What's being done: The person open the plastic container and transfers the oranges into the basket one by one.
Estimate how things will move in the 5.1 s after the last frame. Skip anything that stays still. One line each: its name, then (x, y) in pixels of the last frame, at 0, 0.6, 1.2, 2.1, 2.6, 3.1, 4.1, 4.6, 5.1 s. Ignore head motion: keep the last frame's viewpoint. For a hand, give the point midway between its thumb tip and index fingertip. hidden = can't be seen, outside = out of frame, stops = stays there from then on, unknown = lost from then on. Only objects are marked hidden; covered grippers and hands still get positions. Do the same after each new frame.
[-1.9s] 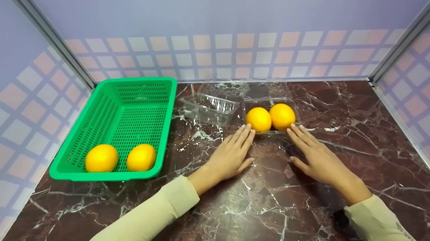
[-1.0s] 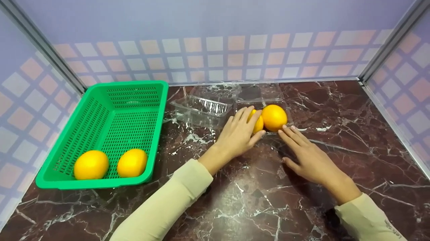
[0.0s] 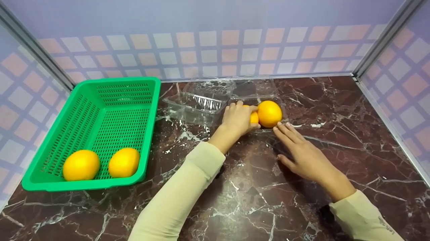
orange: (248, 116) (248, 115) (251, 111) (236, 104) (198, 93) (139, 104) (131, 132) (133, 132) (135, 134)
left hand: (257, 114) (257, 112) (260, 111) (247, 103) (210, 91) (151, 99) (138, 124) (140, 125) (142, 127)

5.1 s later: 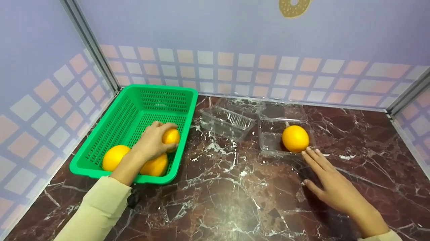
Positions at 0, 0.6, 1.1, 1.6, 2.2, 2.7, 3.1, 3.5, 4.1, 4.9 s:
left hand: (176, 133) (175, 134) (175, 133) (176, 133) (177, 129) (178, 129) (178, 129) (175, 123) (223, 115) (300, 136)

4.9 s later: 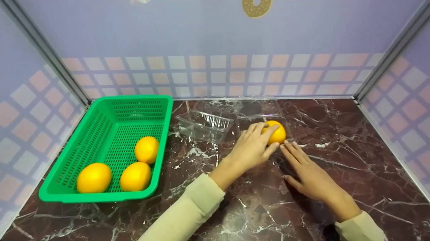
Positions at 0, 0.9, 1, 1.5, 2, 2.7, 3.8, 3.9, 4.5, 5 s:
orange: (273, 133) (275, 131) (276, 131) (274, 132) (272, 132) (269, 134) (267, 125) (267, 124) (244, 119) (219, 116)
left hand: (275, 131) (280, 128) (279, 129) (277, 131) (273, 130) (270, 129) (268, 121) (268, 120) (246, 116) (221, 113)

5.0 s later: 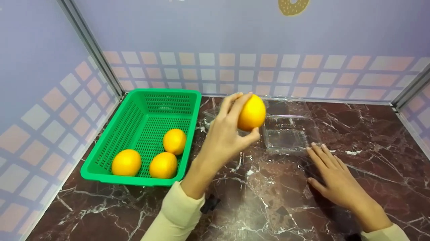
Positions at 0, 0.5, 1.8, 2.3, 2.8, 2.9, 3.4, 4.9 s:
orange: (250, 112) (214, 115) (147, 127) (142, 136) (140, 137) (139, 137) (139, 138) hidden
left hand: (251, 110) (217, 114) (151, 124) (146, 132) (149, 136) stops

